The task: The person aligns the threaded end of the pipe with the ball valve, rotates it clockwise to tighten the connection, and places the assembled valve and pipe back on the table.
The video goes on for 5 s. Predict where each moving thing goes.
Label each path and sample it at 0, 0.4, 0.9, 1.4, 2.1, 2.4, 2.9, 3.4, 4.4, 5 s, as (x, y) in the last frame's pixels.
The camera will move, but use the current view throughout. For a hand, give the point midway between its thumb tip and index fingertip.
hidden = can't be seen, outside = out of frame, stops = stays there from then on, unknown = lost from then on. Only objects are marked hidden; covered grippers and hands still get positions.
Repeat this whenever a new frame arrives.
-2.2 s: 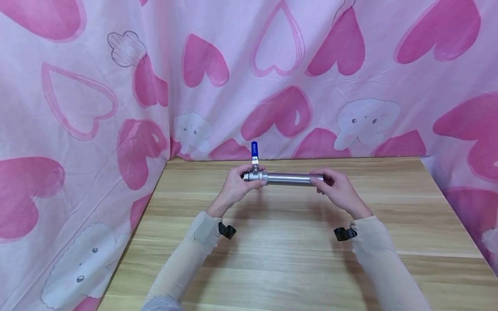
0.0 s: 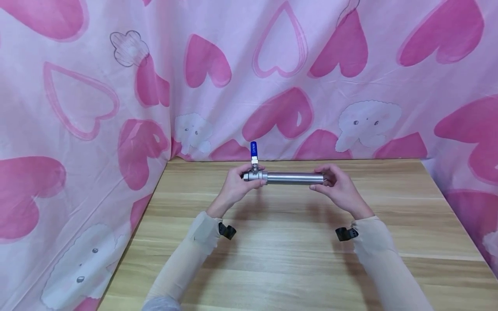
ball valve with blue handle: (255, 175) (254, 174) (255, 174) (255, 175) (259, 178) (262, 182) (266, 188) (266, 193) (268, 202) (268, 202)
threaded steel pipe: (296, 179) (295, 178) (296, 179) (296, 179) (299, 183) (302, 187) (302, 193) (301, 197) (300, 206) (300, 206)
left hand: (265, 176) (265, 176) (266, 175) (266, 176) (269, 181) (271, 187) (272, 192) (273, 198) (272, 212) (273, 208)
right hand: (315, 179) (313, 180) (314, 180) (313, 180) (312, 183) (309, 190) (310, 196) (311, 200) (310, 209) (310, 209)

